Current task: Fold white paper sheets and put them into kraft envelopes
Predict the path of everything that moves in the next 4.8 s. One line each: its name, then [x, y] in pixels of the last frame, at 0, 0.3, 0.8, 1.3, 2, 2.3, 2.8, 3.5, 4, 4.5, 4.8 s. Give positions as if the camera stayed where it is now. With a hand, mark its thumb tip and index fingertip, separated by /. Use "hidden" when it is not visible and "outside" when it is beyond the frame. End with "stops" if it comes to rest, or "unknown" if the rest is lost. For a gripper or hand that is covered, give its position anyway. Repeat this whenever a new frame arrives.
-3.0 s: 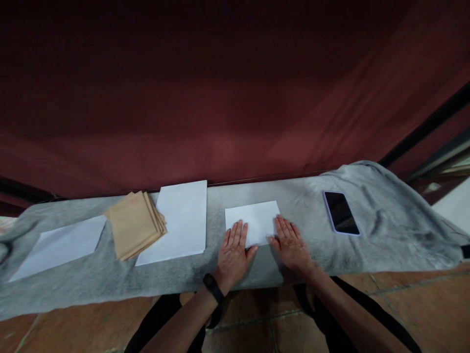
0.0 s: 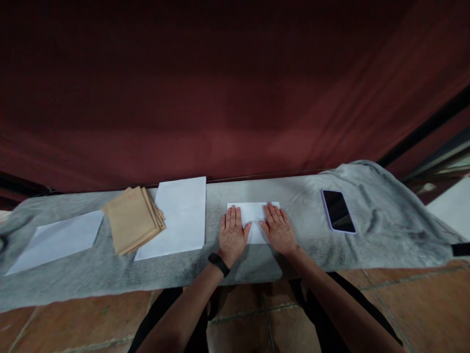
left hand: [248, 224]/[239, 210] [242, 226]/[234, 212] [236, 227]/[232, 213] [255, 226]/[250, 210] [247, 235]/[245, 217] [242, 237]/[236, 220] [250, 229]/[251, 214] [241, 226]/[231, 212] [241, 231]/[239, 215] [255, 241]/[256, 223] [254, 240]/[254, 223]
right hand: [262, 223]/[265, 208] [266, 222]/[270, 207] [256, 229]/[257, 213] [263, 225]/[264, 210] [254, 238]/[258, 220] [266, 233]/[270, 215] [255, 224]/[252, 211] [266, 221]/[272, 206] [266, 225]/[270, 208] [259, 234]/[260, 218] [264, 233]/[266, 216]

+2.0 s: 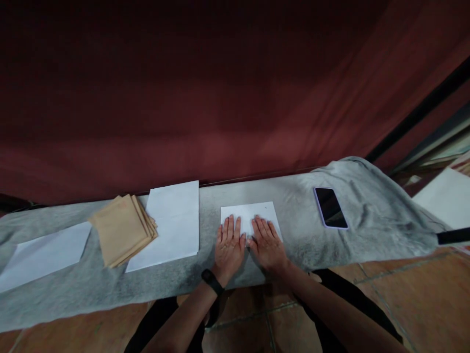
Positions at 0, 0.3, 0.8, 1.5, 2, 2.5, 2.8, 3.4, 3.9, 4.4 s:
folded white paper sheet: [250, 224] [250, 224] [250, 224] [250, 224] [250, 224] [250, 224] [250, 224] [250, 224] [252, 224] [254, 209]
left hand: [242, 237]/[239, 219] [237, 239]/[230, 223] [245, 231]/[246, 216] [236, 229]/[225, 215] [235, 234]/[234, 217] [250, 243]/[251, 225] [250, 242]/[249, 225] [235, 234]/[230, 220] [234, 227]/[224, 211] [239, 224]/[233, 210]
right hand: [250, 240]/[252, 221] [261, 234]/[265, 216] [250, 225]/[247, 213] [261, 222]/[266, 206] [261, 226]/[264, 209] [254, 236]/[254, 219] [259, 234]/[261, 217] [266, 231]/[272, 213] [242, 251]/[245, 225] [268, 212]/[262, 201]

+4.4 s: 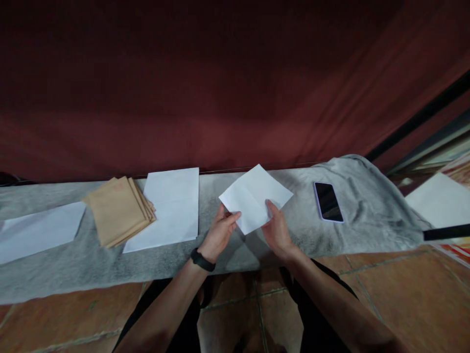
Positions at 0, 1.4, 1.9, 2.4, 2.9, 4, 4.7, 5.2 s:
folded white paper sheet: [255, 198] [248, 214] [248, 214] [248, 214] [248, 214] [250, 212] [240, 232] [241, 217]
left hand: [239, 212]/[233, 198] [243, 216]/[239, 201] [234, 218]/[226, 203] [249, 224]/[252, 207] [250, 211]/[249, 198] [242, 222]/[234, 204] [246, 232]/[251, 217] [216, 218]/[232, 215]
right hand: [269, 201]/[263, 191] [248, 210]/[249, 197] [261, 210]/[266, 196] [254, 219]/[253, 205] [253, 227]/[254, 211] [272, 206]/[272, 212] [251, 261]/[244, 256] [258, 223]/[254, 223]

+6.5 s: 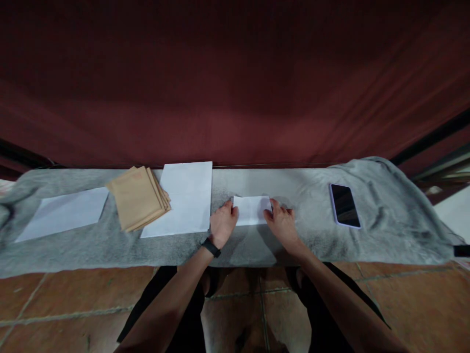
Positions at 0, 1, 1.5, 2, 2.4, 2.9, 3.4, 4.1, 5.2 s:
left hand: [234, 209]/[232, 210] [244, 215]/[251, 201] [255, 223]/[259, 206] [247, 221]/[245, 204] [242, 220]/[236, 204] [258, 226]/[261, 209] [251, 217]/[247, 202] [252, 217]/[252, 201] [251, 218]/[251, 202]
right hand: [267, 212]/[270, 202] [266, 214]/[260, 204] [255, 216]/[250, 203] [254, 221]/[257, 204] [264, 218]/[267, 203] [259, 218]/[257, 203] [260, 215]/[261, 200] [266, 205]/[260, 195] [255, 219]/[255, 204]

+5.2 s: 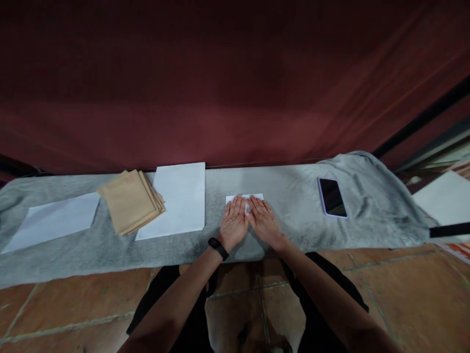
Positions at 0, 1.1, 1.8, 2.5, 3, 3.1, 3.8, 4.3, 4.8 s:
left hand: [245, 215]/[244, 200] [249, 213]/[245, 199] [247, 216]/[247, 201] [240, 213]/[235, 199] [248, 214]/[247, 199] [247, 214]/[245, 199] [239, 214]/[235, 199] [251, 214]/[250, 199] [248, 214]/[245, 199]
right hand: [248, 215]/[248, 201] [259, 215]/[259, 201] [252, 213]/[250, 201] [260, 212]/[260, 197] [254, 215]/[252, 201] [255, 215]/[254, 201] [263, 214]/[261, 199] [256, 216]/[253, 202] [259, 216]/[257, 202]

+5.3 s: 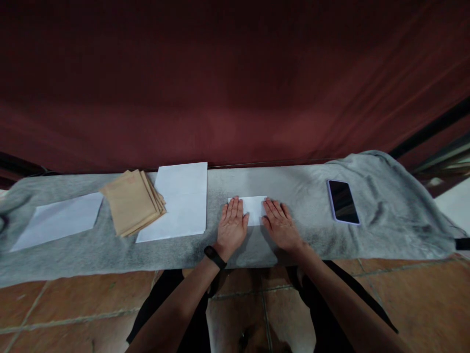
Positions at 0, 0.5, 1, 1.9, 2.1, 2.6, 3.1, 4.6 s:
folded white paper sheet: [248, 211] [248, 211] [248, 210] [242, 203] [245, 203] [256, 212] stops
left hand: [248, 216]/[244, 202] [252, 215]/[246, 200] [251, 216]/[246, 201] [231, 196]/[239, 193] [236, 199]/[237, 195] [240, 218]/[237, 203] [243, 218]/[241, 211] [249, 221]/[238, 204]
right hand: [264, 219]/[262, 204] [266, 210]/[264, 197] [268, 208]/[267, 208] [265, 202]/[263, 195] [263, 204]/[261, 204] [271, 204]/[268, 199] [256, 217]/[251, 206] [270, 218]/[277, 201]

